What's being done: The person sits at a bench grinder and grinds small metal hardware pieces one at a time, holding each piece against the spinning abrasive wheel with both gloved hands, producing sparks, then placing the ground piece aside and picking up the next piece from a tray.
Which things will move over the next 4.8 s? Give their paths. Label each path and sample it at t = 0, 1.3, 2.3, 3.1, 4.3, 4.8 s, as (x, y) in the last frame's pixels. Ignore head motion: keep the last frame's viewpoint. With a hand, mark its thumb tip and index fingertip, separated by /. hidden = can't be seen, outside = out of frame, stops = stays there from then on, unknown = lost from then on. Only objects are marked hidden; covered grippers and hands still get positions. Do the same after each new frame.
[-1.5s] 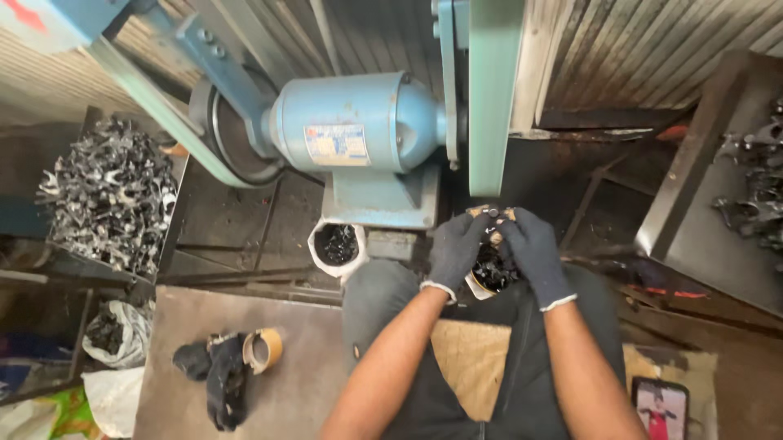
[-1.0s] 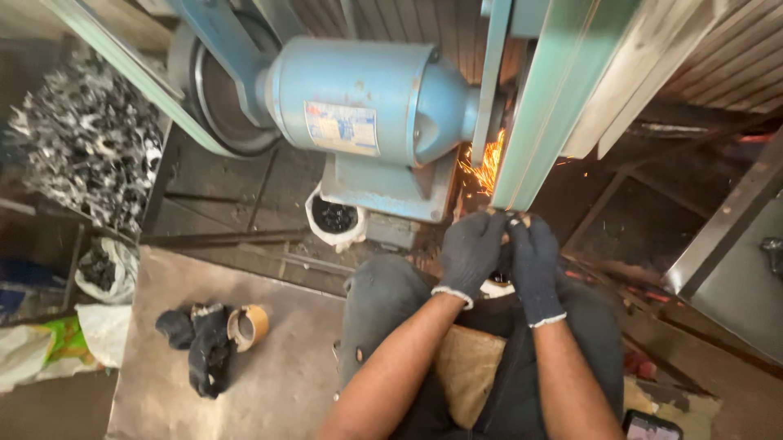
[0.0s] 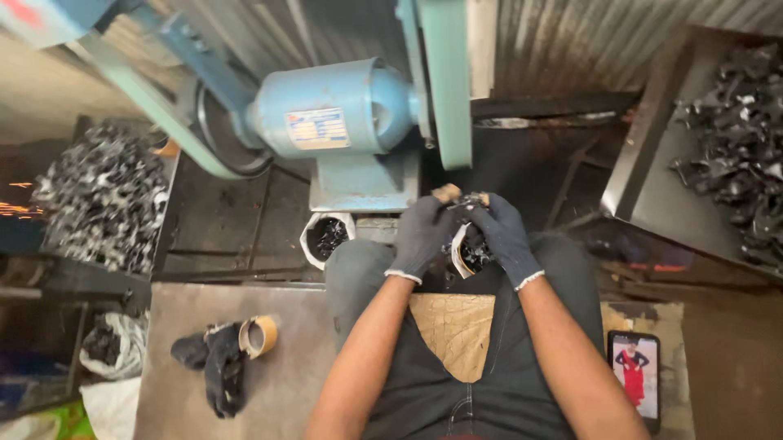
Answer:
small forked metal piece: (466, 202) (497, 188) (466, 214) (469, 212) (470, 195) (489, 203)
left hand: (452, 214)/(451, 201) (494, 201)/(488, 201) (462, 224)/(468, 222) (463, 217)/(461, 222) (467, 199)/(473, 199) (472, 218)/(467, 227)
right hand: (472, 215)/(468, 214) (508, 190)/(501, 188) (461, 235)/(451, 211) (464, 231)/(460, 201) (468, 201)/(459, 192) (489, 214)/(490, 195)

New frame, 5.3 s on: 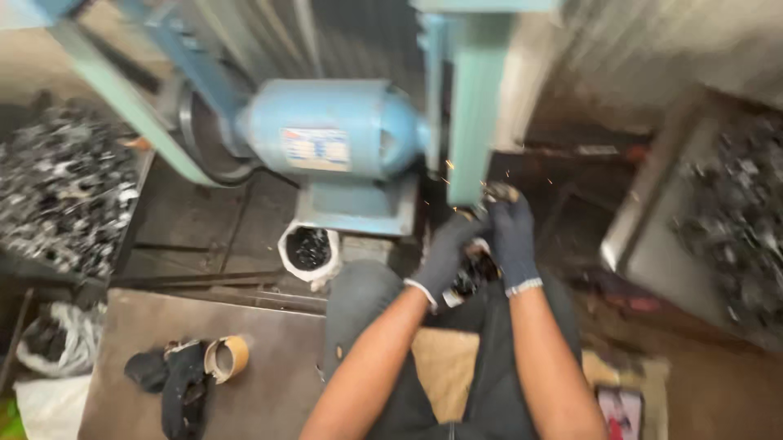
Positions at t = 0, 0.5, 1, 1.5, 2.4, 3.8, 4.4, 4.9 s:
small forked metal piece: hidden hidden (495, 249) (485, 251) (497, 220) (470, 236) (482, 225) (470, 236)
left hand: (476, 224)/(484, 218) (487, 280)/(476, 274) (506, 281)/(502, 256) (485, 267)/(480, 228) (488, 219)/(488, 220) (464, 233)/(465, 228) (469, 223)/(466, 232) (464, 245)/(458, 237)
right hand: (491, 194)/(489, 181) (668, 221)/(684, 204) (506, 291)/(521, 265) (496, 263)/(486, 260) (505, 223)/(504, 219) (481, 239)/(482, 234) (483, 229)/(478, 230) (475, 242)/(477, 237)

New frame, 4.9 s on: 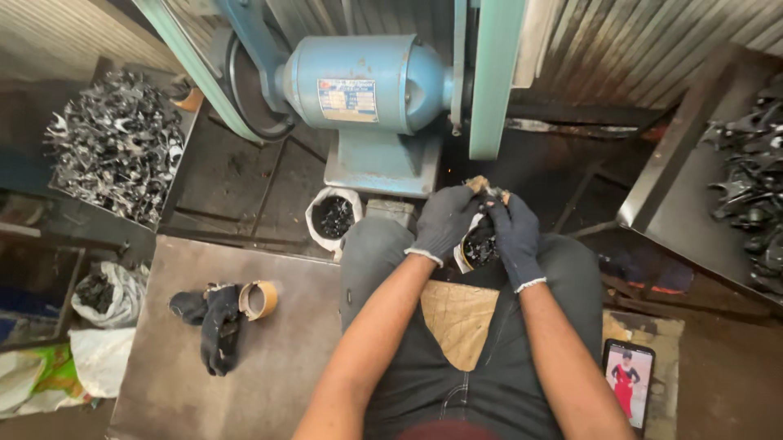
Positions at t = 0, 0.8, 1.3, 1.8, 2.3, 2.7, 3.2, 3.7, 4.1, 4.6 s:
small forked metal piece: (488, 197) (478, 180) (494, 183) (511, 188) (484, 215) (479, 184) (489, 193) (486, 181) (484, 193) (495, 189)
left hand: (482, 204)/(476, 197) (473, 181)/(466, 191) (487, 187)/(481, 201) (498, 190)/(491, 192) (477, 215)/(485, 214) (471, 198)/(473, 195) (479, 202)/(480, 207) (478, 183)/(470, 190) (476, 193)/(483, 198) (481, 195)/(485, 191)
right hand: (492, 202)/(495, 199) (485, 181)/(487, 179) (504, 179)/(500, 178) (509, 198)/(521, 177) (480, 240)/(476, 206) (474, 194)/(468, 187) (486, 212)/(484, 182) (478, 192)/(476, 177) (479, 207)/(473, 189) (487, 206)/(485, 183)

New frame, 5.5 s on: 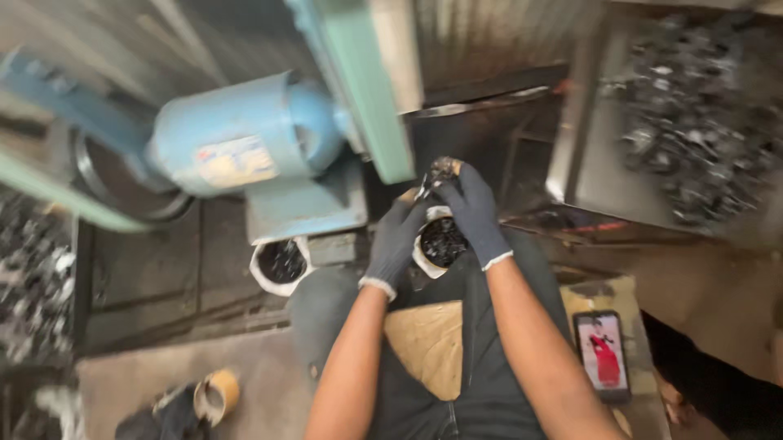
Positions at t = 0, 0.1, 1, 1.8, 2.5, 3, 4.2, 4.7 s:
small forked metal piece: (432, 180) (511, 144) hidden (599, 200) stops
small forked metal piece: hidden hidden hidden (562, 202) (475, 278) (459, 266) (451, 258) (449, 254)
left hand: (422, 206)/(424, 197) (425, 226)/(420, 217) (474, 279)/(483, 263) (452, 271)/(461, 254) (475, 282)/(477, 266) (455, 271)/(458, 250) (446, 260)/(445, 242) (443, 258)/(440, 240)
right hand: (450, 177)/(449, 162) (507, 152)/(506, 140) (607, 192)/(616, 171) (551, 204)/(552, 199) (629, 375)/(659, 353) (641, 316)/(630, 305) (629, 345)/(637, 306) (628, 351)/(641, 311)

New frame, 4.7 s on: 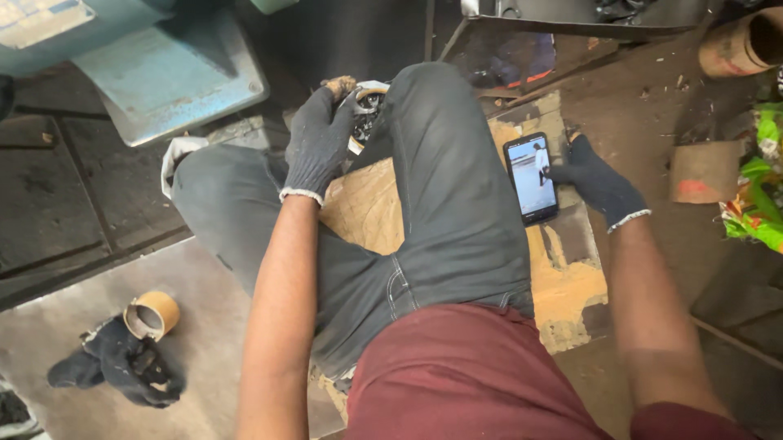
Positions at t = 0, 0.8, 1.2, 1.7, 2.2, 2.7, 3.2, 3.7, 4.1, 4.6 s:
small forked metal piece: (358, 95) (357, 101) (356, 101) (356, 99) (355, 97) (355, 104) (314, 68) (325, 46) (322, 43) (347, 10)
left hand: (352, 99)/(347, 83) (352, 100)/(344, 83) (351, 100)/(344, 85) (351, 100)/(345, 83) (356, 97)/(347, 78) (360, 105)/(351, 82) (307, 64)/(297, 76) (308, 40)/(316, 63) (303, 41)/(301, 31) (330, 20)/(325, 16)
right hand: (548, 168)/(559, 132) (542, 167)/(561, 136) (554, 153)/(549, 138) (560, 152)/(553, 141) (576, 134)/(575, 124) (362, 111)/(368, 99) (319, 58)/(316, 62) (335, 43)/(334, 41) (337, 50)/(335, 41) (353, 20)/(350, 14)

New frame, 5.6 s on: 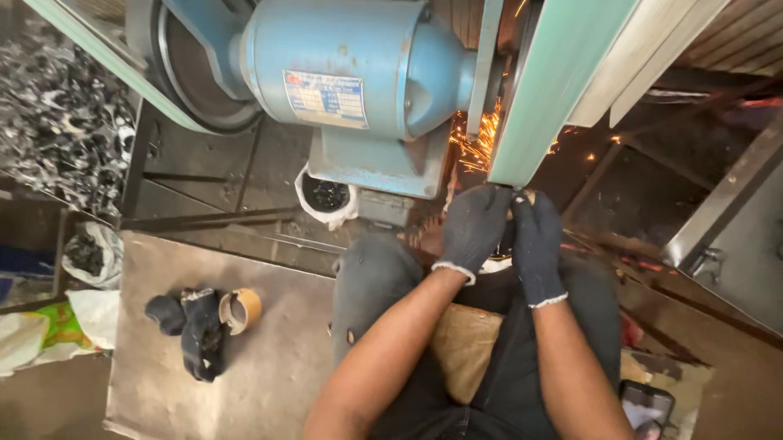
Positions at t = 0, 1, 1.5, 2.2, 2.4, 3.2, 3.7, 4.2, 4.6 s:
small forked metal piece: (515, 196) (507, 196) (499, 203) (514, 184) (531, 182) (516, 182) (507, 182) (506, 178) (508, 187)
left hand: (504, 190)/(498, 204) (494, 212)/(487, 203) (486, 197)/(474, 204) (506, 193)/(497, 202) (519, 193)/(513, 194) (468, 199)/(475, 189) (483, 183)/(496, 178) (501, 186)/(505, 184) (500, 190)/(494, 201)
right hand: (519, 200)/(514, 197) (514, 205)/(509, 198) (509, 205)/(502, 206) (531, 192)/(528, 185) (538, 183)/(537, 175) (421, 186)/(425, 153) (499, 216)/(497, 190) (505, 187)/(498, 172) (497, 207)/(495, 177)

